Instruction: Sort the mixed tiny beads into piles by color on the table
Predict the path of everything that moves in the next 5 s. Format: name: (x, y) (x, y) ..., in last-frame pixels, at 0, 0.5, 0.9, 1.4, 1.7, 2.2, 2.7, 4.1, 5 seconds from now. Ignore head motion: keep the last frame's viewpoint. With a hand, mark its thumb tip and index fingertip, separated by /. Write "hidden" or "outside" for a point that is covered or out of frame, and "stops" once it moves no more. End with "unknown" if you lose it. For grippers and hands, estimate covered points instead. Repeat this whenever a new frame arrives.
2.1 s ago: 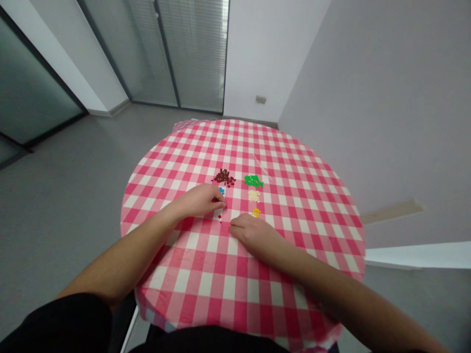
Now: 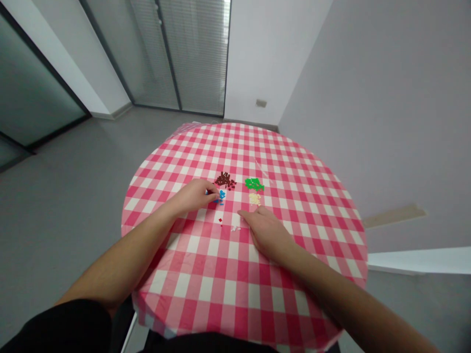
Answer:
right hand: (252, 222)/(237, 213) (254, 202)/(244, 197) (257, 183)/(258, 177) (246, 184)/(247, 179) (244, 184)/(242, 182) (252, 182)/(247, 184) (260, 177)/(256, 176) (274, 187)/(267, 186) (306, 190)/(300, 187)

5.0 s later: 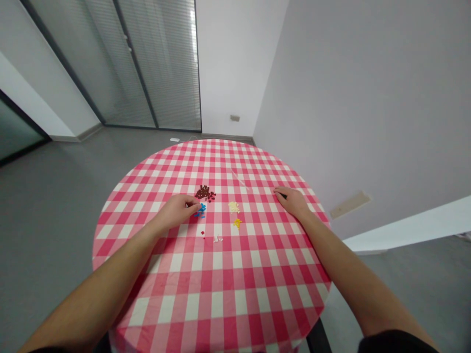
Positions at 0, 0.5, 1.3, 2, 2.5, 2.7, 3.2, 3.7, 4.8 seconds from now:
right hand: (277, 193)/(272, 191) (279, 190)/(275, 188) (277, 184)/(275, 183) (225, 209)/(225, 210) (241, 198)/(242, 201) (250, 194)/(251, 197) (260, 190)/(261, 194) (264, 189)/(265, 193) (275, 177)/(271, 183)

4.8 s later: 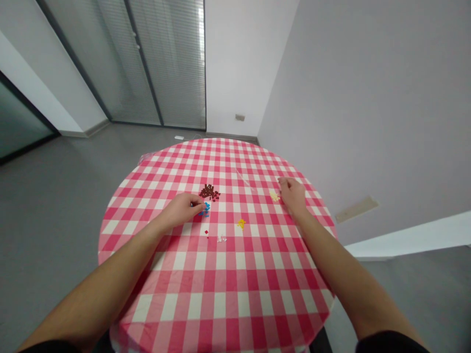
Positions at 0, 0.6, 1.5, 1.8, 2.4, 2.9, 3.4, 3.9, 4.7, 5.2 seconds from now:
pile of dark brown beads: (209, 192) (209, 192) (209, 192) (209, 192) (209, 192) (209, 192) (202, 192) (204, 192) (217, 197) (233, 199)
left hand: (206, 205)/(206, 212) (206, 205)/(206, 212) (206, 204)/(205, 212) (206, 204)/(205, 211) (204, 202)/(202, 209) (190, 185)/(191, 190) (188, 185)/(189, 191) (189, 185)/(189, 192) (192, 188)/(191, 195) (193, 189)/(191, 196)
right hand: (281, 178)/(276, 184) (281, 178)/(272, 180) (238, 212)/(240, 216) (249, 198)/(250, 202) (257, 190)/(258, 194) (215, 201)/(213, 186) (196, 196)/(194, 187) (198, 192)/(197, 195) (209, 199)/(208, 197) (226, 198)/(223, 198)

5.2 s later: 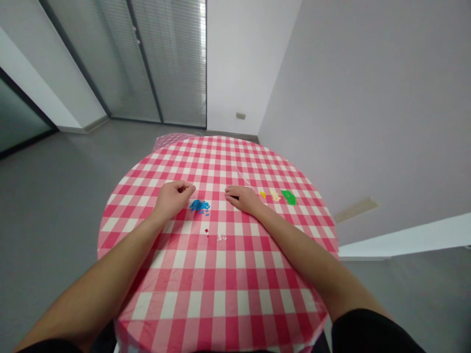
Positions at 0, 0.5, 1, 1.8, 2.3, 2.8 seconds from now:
pile of dark brown beads: (234, 198) (263, 216) (294, 220) stops
right hand: (227, 197)/(224, 197) (254, 213)/(249, 211) (284, 215)/(278, 214) (220, 251)/(217, 237) (230, 237)/(225, 240) (245, 226)/(240, 225)

